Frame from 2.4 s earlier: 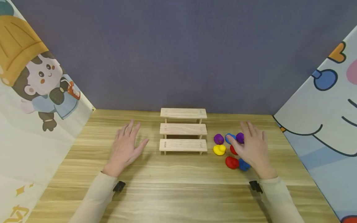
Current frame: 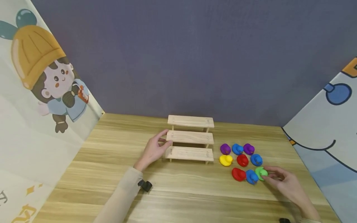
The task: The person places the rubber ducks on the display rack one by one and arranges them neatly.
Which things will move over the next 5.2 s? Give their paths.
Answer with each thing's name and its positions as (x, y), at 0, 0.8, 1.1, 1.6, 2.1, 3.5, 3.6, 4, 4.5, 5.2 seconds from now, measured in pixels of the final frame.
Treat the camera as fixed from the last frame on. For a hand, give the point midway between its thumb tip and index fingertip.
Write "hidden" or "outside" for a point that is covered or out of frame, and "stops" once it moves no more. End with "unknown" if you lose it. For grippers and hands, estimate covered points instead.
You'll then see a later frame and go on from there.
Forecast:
green rubber duck: (261, 173) (262, 172) (262, 170) (261, 169) (259, 167) (247, 155) (246, 156) (243, 154) (238, 152) (231, 149)
right hand: (265, 174) (268, 171) (268, 171) (266, 169) (264, 165) (252, 155) (251, 154) (248, 153) (243, 150) (235, 148)

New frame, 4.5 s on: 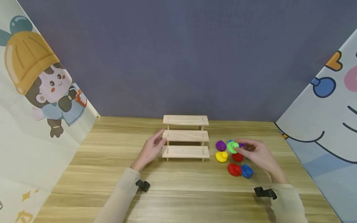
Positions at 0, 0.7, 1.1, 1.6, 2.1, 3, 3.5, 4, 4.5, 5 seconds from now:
green rubber duck: (233, 147) (225, 145) (221, 144) (216, 141) (211, 139) (207, 134) (201, 131) (196, 126) (188, 121) (182, 118)
right hand: (237, 146) (229, 144) (225, 142) (220, 140) (215, 139) (210, 133) (204, 129) (198, 124) (189, 118) (183, 115)

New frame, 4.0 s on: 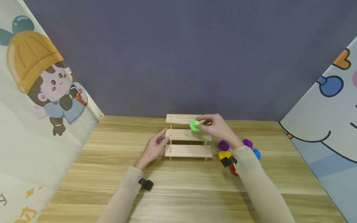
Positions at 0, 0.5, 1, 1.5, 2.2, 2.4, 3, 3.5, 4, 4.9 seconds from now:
green rubber duck: (195, 126) (187, 121) (181, 118) (180, 116) (181, 116) (181, 118) (180, 121) stops
right hand: (197, 124) (189, 118) (183, 115) (180, 113) (182, 113) (181, 114) (183, 118) (189, 120) (195, 124) (210, 134)

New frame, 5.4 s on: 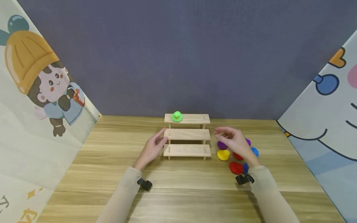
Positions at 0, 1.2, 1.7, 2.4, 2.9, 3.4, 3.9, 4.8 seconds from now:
blue rubber duck: (246, 168) (246, 168) (246, 168) (248, 169) (248, 169) (248, 168) (249, 164) (240, 150)
right hand: (218, 134) (248, 156) (255, 165) (253, 169) (253, 169) (254, 167) (254, 162) (244, 148)

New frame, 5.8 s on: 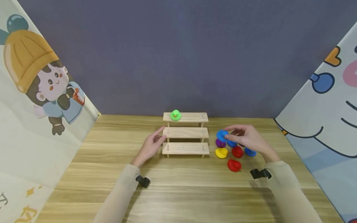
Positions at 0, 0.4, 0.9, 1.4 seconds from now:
blue rubber duck: (223, 136) (217, 133) (211, 127) (202, 122)
right hand: (227, 134) (221, 131) (214, 125) (205, 119)

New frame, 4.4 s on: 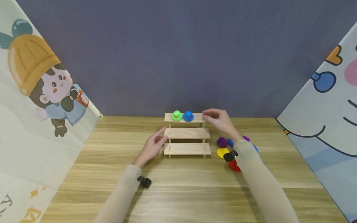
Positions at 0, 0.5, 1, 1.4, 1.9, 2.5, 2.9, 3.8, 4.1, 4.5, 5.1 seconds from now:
red rubber duck: (234, 166) (234, 166) (234, 166) (234, 166) (234, 166) (234, 166) (234, 165) (233, 165) (234, 162) (235, 159) (233, 152)
right hand: (205, 115) (215, 123) (220, 133) (227, 142) (239, 155) (241, 163) (241, 165) (241, 166) (242, 163) (243, 160) (241, 153)

